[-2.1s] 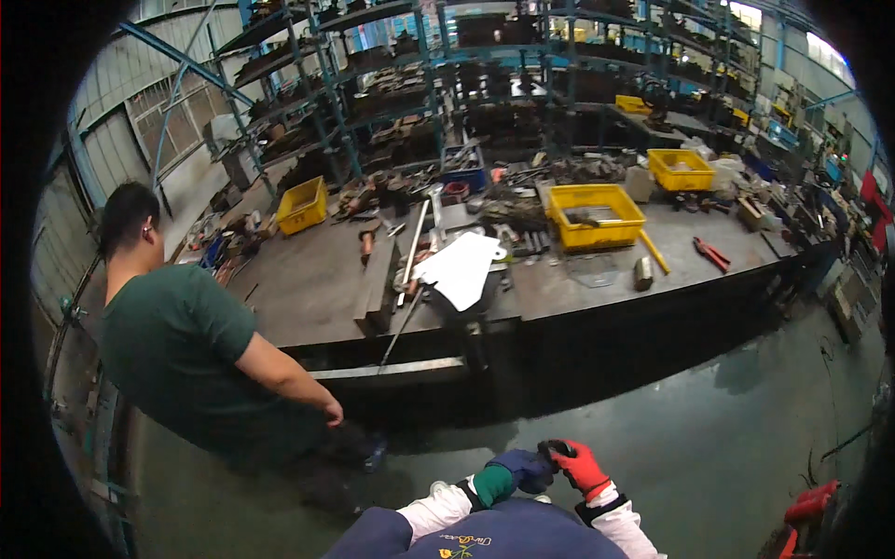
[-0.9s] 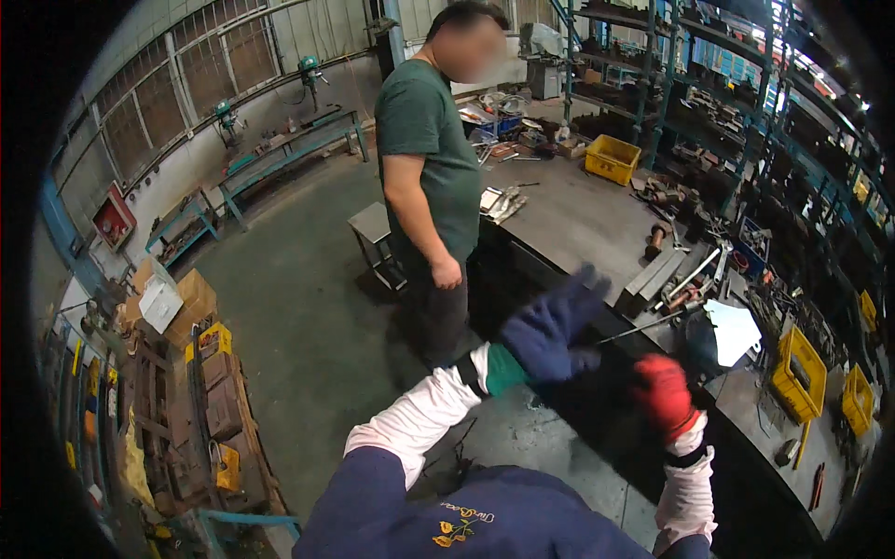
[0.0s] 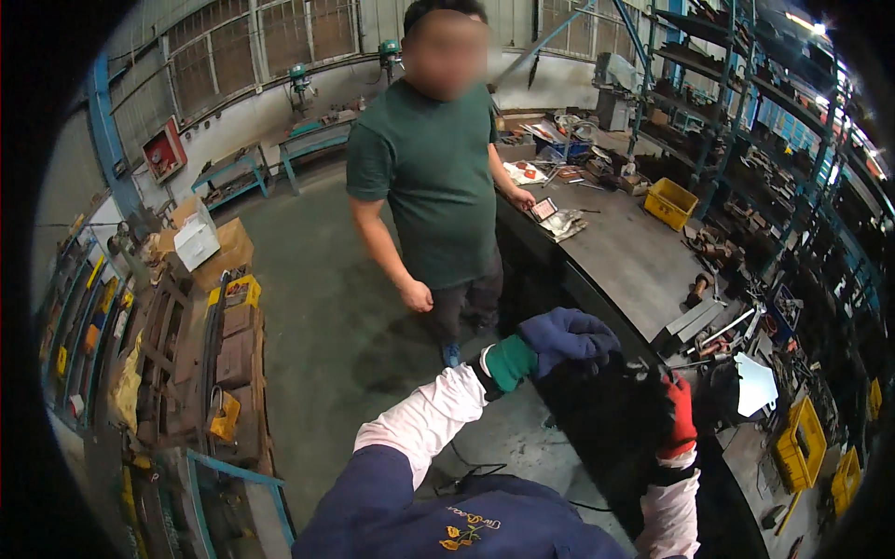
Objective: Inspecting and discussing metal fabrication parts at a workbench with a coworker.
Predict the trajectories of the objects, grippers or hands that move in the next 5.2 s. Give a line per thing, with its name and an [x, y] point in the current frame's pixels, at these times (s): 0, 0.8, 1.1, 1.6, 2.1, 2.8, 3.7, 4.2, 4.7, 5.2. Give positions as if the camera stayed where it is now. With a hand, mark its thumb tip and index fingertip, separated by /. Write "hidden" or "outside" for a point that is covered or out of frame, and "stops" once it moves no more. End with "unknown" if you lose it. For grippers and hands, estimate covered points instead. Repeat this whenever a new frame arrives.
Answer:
small black metal clamp: [653, 376] [649, 501] [645, 502] [565, 496] [538, 500] [537, 517] [556, 519] [578, 528] [601, 537] [581, 529]
left hand: [588, 357]/[611, 349] [607, 525]/[619, 514] [602, 531]/[617, 522] [546, 494]/[554, 488] [520, 493]/[528, 486] [515, 512]/[532, 505] [535, 517]/[551, 508] [536, 512]/[554, 505] [534, 523]/[549, 514] [527, 523]/[541, 517]
right hand: [663, 376]/[653, 372] [667, 503]/[651, 489] [663, 504]/[646, 490] [575, 500]/[572, 493] [544, 500]/[542, 497] [545, 507]/[537, 510] [567, 514]/[562, 515] outside/[680, 551] [627, 534]/[613, 530] [603, 527]/[594, 522]

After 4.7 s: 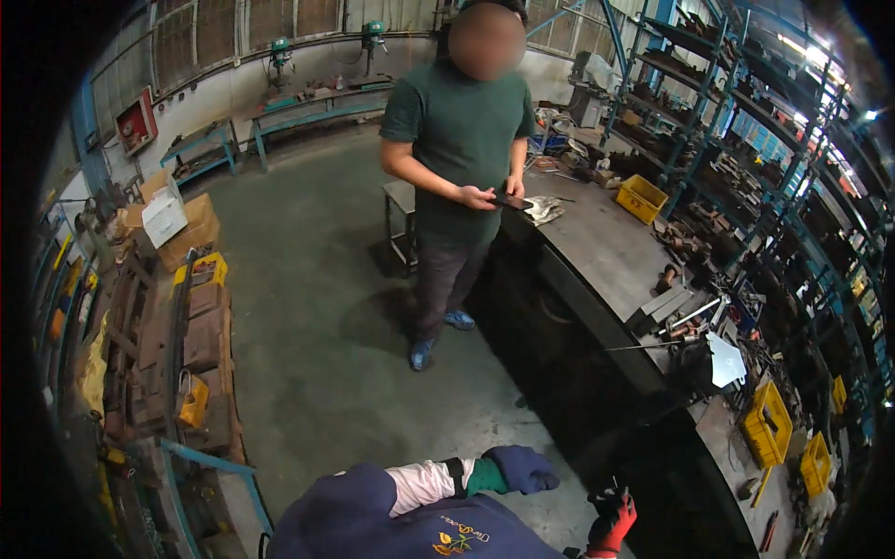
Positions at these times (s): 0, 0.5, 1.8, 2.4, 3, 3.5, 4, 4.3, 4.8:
small black metal clamp: [604, 498] [584, 492] [579, 493] stops
right hand: [629, 493]/[615, 490] [606, 488]/[595, 484] [600, 489]/[590, 487] stops

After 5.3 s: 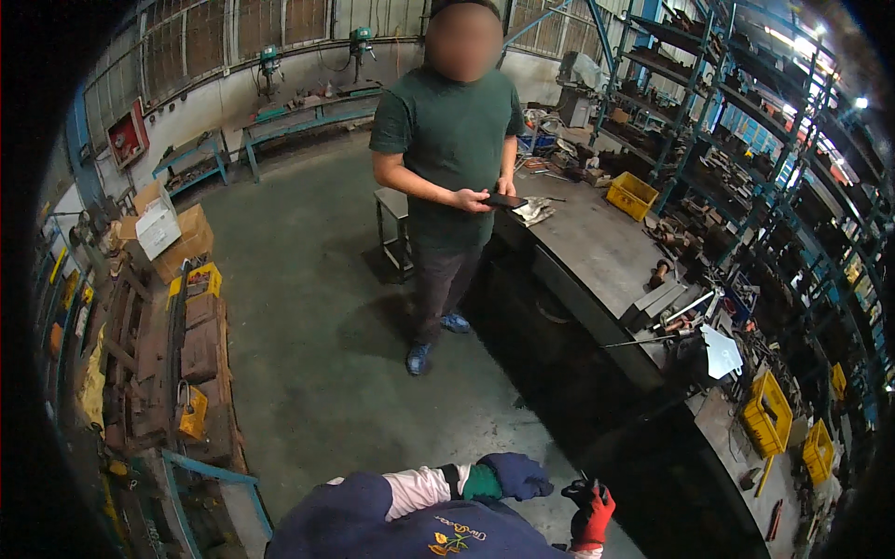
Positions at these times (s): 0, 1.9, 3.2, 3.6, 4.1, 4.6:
small black metal clamp: [578, 491] [578, 496] [581, 488] [540, 463] stops
left hand: [535, 494]/[550, 486] [534, 500]/[545, 495] [544, 496]/[551, 491] [507, 479]/[502, 474] [502, 463]/[495, 460] [504, 465]/[504, 453]
right hand: [596, 486]/[588, 484] [592, 492]/[585, 489] [600, 485]/[589, 484] [557, 456]/[550, 453] [547, 452]/[538, 450] [548, 455]/[538, 457]

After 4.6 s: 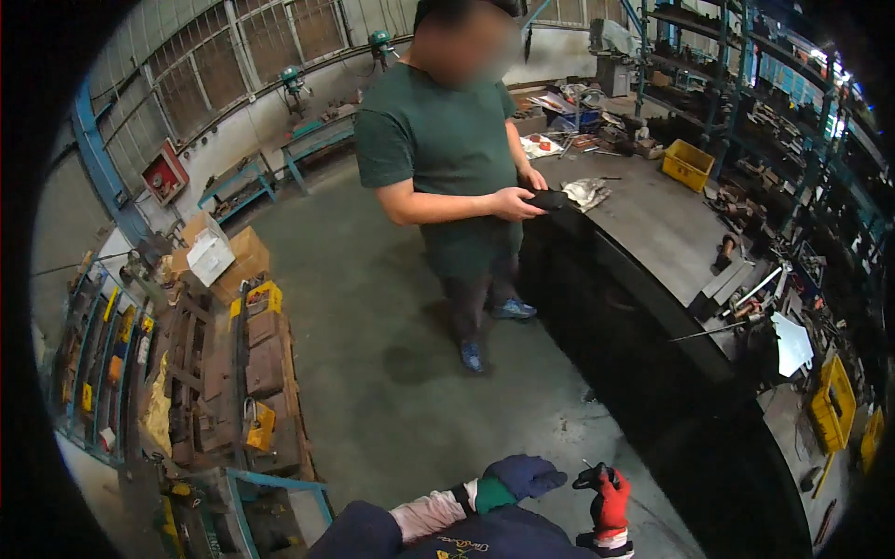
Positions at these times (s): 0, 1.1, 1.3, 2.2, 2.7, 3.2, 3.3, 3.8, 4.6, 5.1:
small black metal clamp: [589, 478] [591, 497] [593, 499] [599, 495] [600, 496] [614, 508] [619, 513] [666, 526] [711, 550] outside
left hand: [558, 483]/[559, 470] [578, 493]/[586, 485] [579, 493]/[588, 486] [585, 489]/[593, 483] [587, 488]/[596, 482] [614, 504]/[618, 498] [620, 507]/[624, 500] [671, 523]/[671, 514] [716, 546]/[716, 543] outside
right hand: [605, 470]/[595, 472] [603, 486]/[595, 491] [606, 487]/[599, 491] [612, 482]/[599, 489] [616, 483]/[602, 490] [627, 503]/[622, 507] [632, 509]/[625, 513] [678, 519]/[679, 515] [723, 543]/[709, 542] outside

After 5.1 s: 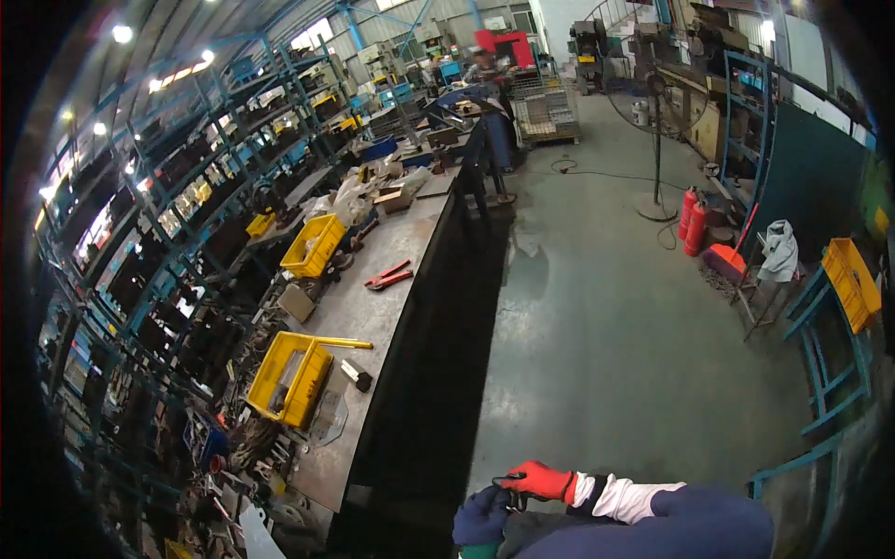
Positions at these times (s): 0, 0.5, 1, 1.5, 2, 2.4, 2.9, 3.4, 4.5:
small black metal clamp: [510, 492] [451, 489] outside outside [456, 420] [503, 313] [521, 225] [529, 163] [558, 105]
left hand: [502, 497]/[496, 490] [436, 499]/[435, 495] outside outside [447, 426]/[441, 417] [493, 310]/[494, 308] [511, 218]/[515, 220] [522, 158]/[522, 159] [554, 105]/[555, 106]
right hand: [499, 482]/[511, 489] [451, 477]/[453, 478] outside outside [449, 410]/[460, 413] [501, 305]/[504, 317] [524, 223]/[523, 228] [527, 163]/[527, 169] [557, 104]/[559, 107]

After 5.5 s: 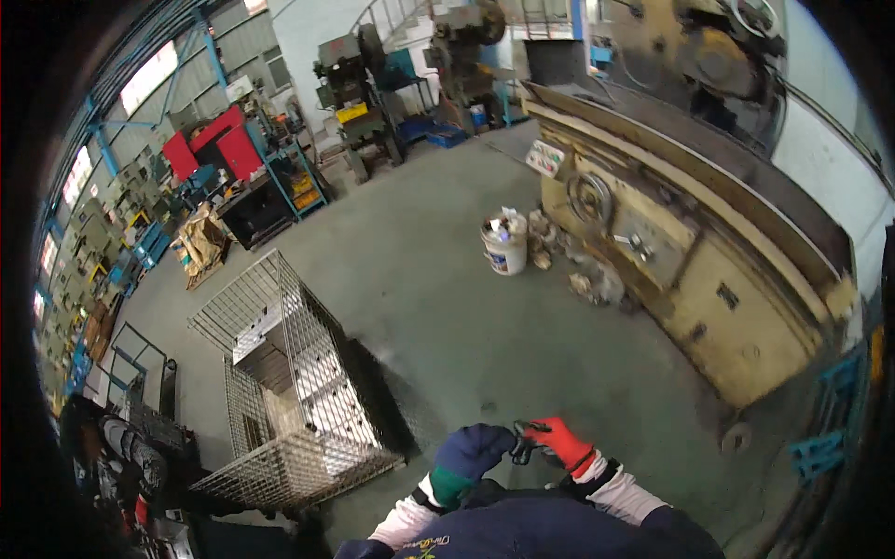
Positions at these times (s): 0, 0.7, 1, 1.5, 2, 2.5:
small black metal clamp: [523, 443] [423, 220] [369, 192] [302, 186] [247, 215] [198, 261]
left hand: [499, 448]/[505, 439] [406, 215]/[407, 214] [357, 191]/[359, 194] [293, 187]/[294, 189] [243, 214]/[243, 218] [195, 264]/[192, 268]
right hand: [522, 432]/[516, 433] [427, 219]/[431, 223] [371, 192]/[372, 193] [303, 185]/[304, 188] [249, 215]/[247, 215] [198, 260]/[198, 263]

